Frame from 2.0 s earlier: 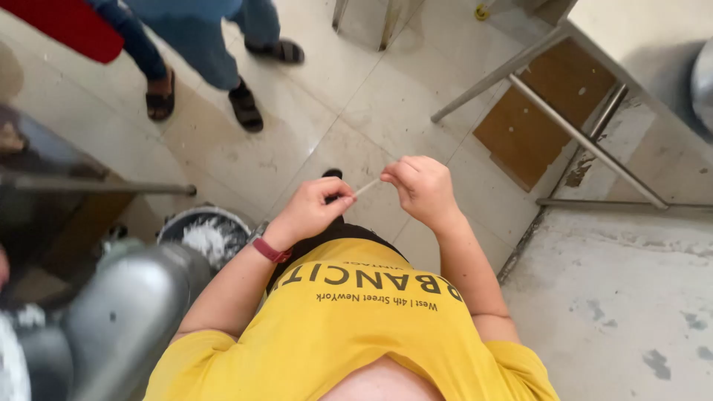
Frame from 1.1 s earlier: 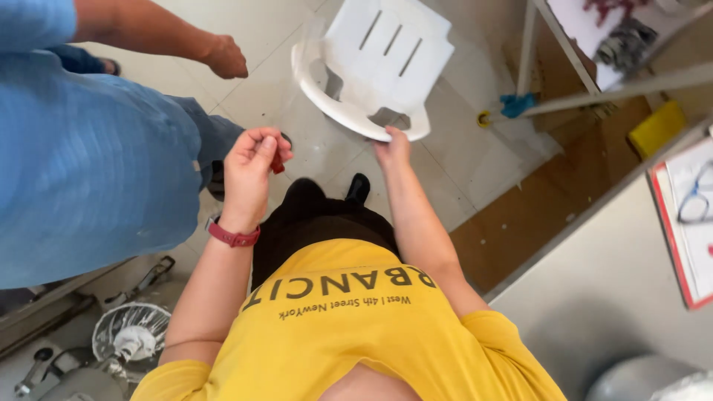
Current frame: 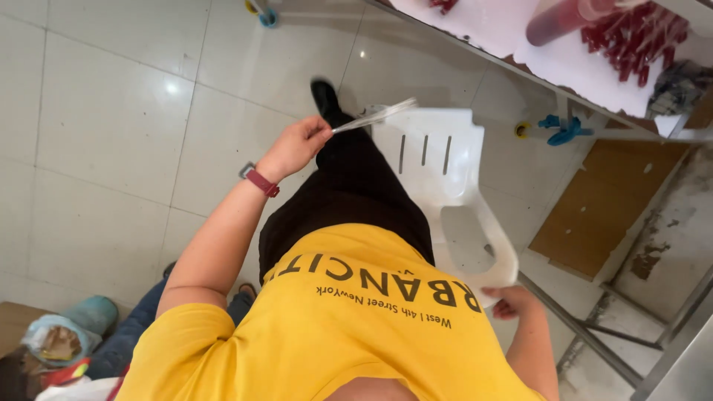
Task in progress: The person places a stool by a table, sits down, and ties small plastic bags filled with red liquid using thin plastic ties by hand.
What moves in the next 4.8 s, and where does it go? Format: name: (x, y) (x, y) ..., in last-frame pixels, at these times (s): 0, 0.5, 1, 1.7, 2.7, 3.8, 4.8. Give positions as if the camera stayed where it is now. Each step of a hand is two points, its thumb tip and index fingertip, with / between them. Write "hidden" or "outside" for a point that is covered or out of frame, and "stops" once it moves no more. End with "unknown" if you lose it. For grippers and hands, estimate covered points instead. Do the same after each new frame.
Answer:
white plastic chair: (448, 189) (415, 112) stops
small plastic bag of red liquid: (343, 127) (331, 146) (379, 123) (404, 83) (458, 73) (441, 88) (434, 66)
left hand: (327, 134)/(326, 138) (336, 141)/(334, 146) (378, 122)/(377, 121) (388, 92)/(388, 88) (444, 94)/(445, 81) (434, 71)/(433, 71) (439, 51)/(442, 56)
right hand: (480, 288)/(489, 301) (473, 130)/(480, 116) (354, 181)/(341, 142) (342, 79)/(335, 81) (451, 81)/(458, 74) (448, 69)/(450, 56) (468, 40)/(491, 16)

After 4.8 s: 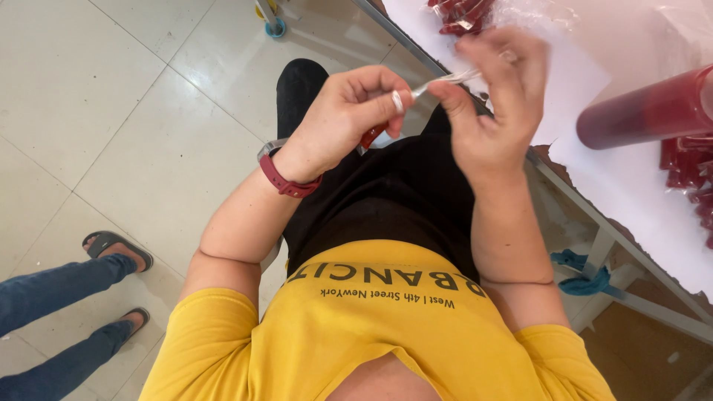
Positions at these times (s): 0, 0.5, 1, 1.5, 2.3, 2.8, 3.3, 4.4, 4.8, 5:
small plastic bag of red liquid: (392, 115) (405, 103) (410, 98) (403, 120) (417, 103) (443, 116) (424, 140) (439, 154) stops
left hand: (402, 99)/(407, 106) (405, 91)/(419, 86) (405, 96)/(418, 107) (406, 109)/(405, 114) (418, 107)/(426, 78) (433, 129)/(442, 112) (434, 128)/(448, 121) (437, 147)/(444, 159) (438, 152)/(445, 173) (431, 153)/(447, 163)
right hand: (432, 92)/(462, 70) (410, 99)/(419, 89) (419, 109)/(424, 105) (408, 129)/(413, 127) (430, 134)/(424, 127) (504, 113)/(490, 118) (512, 108)/(495, 115) (555, 104)/(532, 120) (572, 108)/(546, 122) (569, 108)/(542, 122)

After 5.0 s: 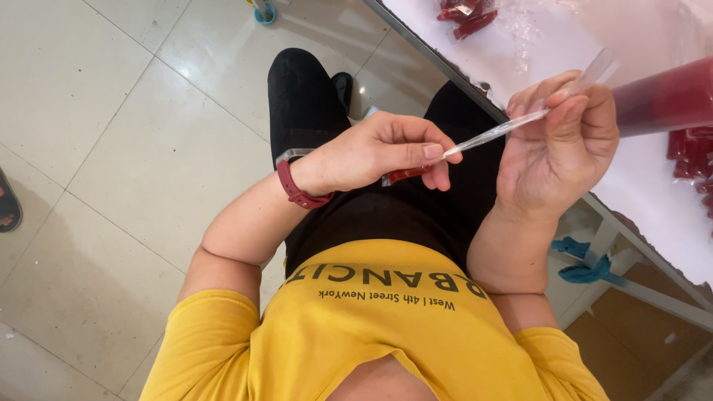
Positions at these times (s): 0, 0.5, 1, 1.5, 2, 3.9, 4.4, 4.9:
small plastic bag of red liquid: (443, 156) (464, 155) (521, 247) outside hidden hidden hidden hidden
small plastic bag of red liquid: hidden hidden hidden hidden hidden hidden outside (387, 44)
left hand: (436, 150)/(453, 161) (449, 163)/(455, 166) (499, 251)/(509, 246) (458, 176)/(482, 142) (396, 118)/(410, 85) (382, 117)/(390, 88) (387, 105)/(393, 76) (367, 24)/(408, 21)
right hand: (580, 104)/(551, 118) (577, 111)/(549, 120) (702, 278)/(693, 269) outside outside outside outside (405, 16)/outside

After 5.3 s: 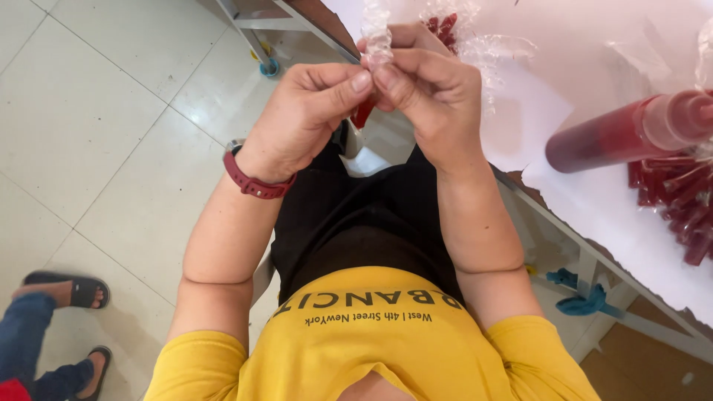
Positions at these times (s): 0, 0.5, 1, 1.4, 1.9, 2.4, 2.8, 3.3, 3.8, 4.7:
small plastic bag of red liquid: (369, 94) (384, 103) (395, 126) (354, 109) (379, 118) (381, 118) (339, 89) (348, 104) (359, 140) (364, 152)
left hand: (360, 79)/(386, 86) (379, 88)/(392, 103) (396, 122)/(410, 135) (345, 101)/(357, 112) (368, 119)/(392, 122) (378, 118)/(395, 123) (332, 83)/(347, 86) (354, 115)/(353, 115) (367, 151)/(364, 138) (366, 122)/(368, 112)
right hand: (380, 75)/(371, 61) (389, 72)/(377, 71) (413, 62)/(403, 75) (399, 79)/(388, 68) (376, 101)/(377, 96) (379, 61)/(388, 79) (366, 96)/(346, 103) (377, 113)/(366, 103) (403, 130)/(364, 143) (364, 169)/(358, 165)

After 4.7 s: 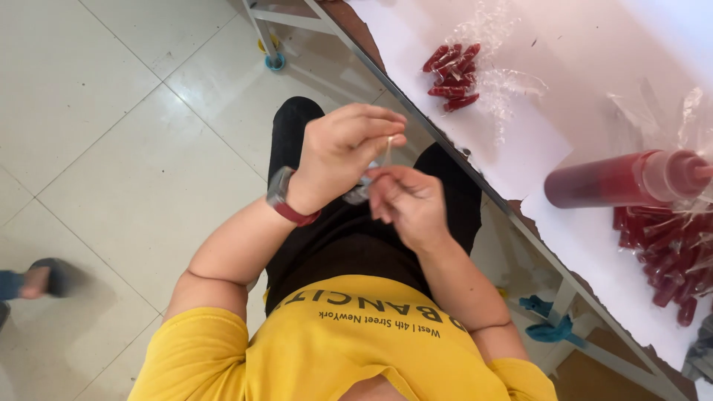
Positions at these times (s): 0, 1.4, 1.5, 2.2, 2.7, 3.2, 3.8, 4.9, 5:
small plastic bag of red liquid: (387, 162) (401, 183) (380, 152) (393, 130) (406, 122) (400, 128) (408, 156) (440, 185) (425, 178)
left hand: (398, 133)/(401, 124) (386, 182)/(388, 185) (384, 145)/(392, 150) (382, 123)/(406, 125) (395, 133)/(400, 136) (394, 134)/(392, 128) (404, 145)/(376, 152) (427, 194)/(434, 173) (408, 186)/(429, 159)
right hand: (382, 177)/(375, 172) (538, 175)/(537, 172) (589, 181)/(587, 167) (389, 134)/(393, 132) (404, 145)/(407, 135) (399, 171)/(402, 167) (463, 171)/(452, 175) (587, 131)/(568, 142) (526, 136)/(517, 136)

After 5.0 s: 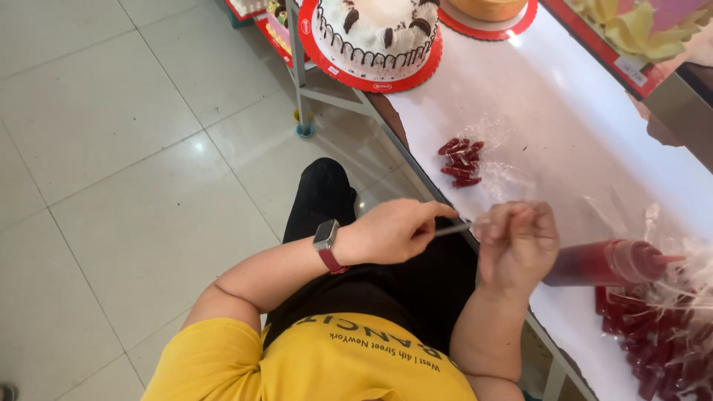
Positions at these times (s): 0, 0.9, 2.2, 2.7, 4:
small plastic bag of red liquid: (443, 231) (454, 191) (424, 191) (449, 191) (463, 220)
left hand: (426, 236)/(449, 216) (447, 180)/(452, 172) (430, 179)/(427, 186) (443, 190)/(446, 187) (451, 225)/(451, 231)
right hand: (531, 212)/(524, 210) (470, 209)/(500, 183) (429, 196)/(430, 192) (468, 191)/(464, 190) (549, 195)/(533, 194)

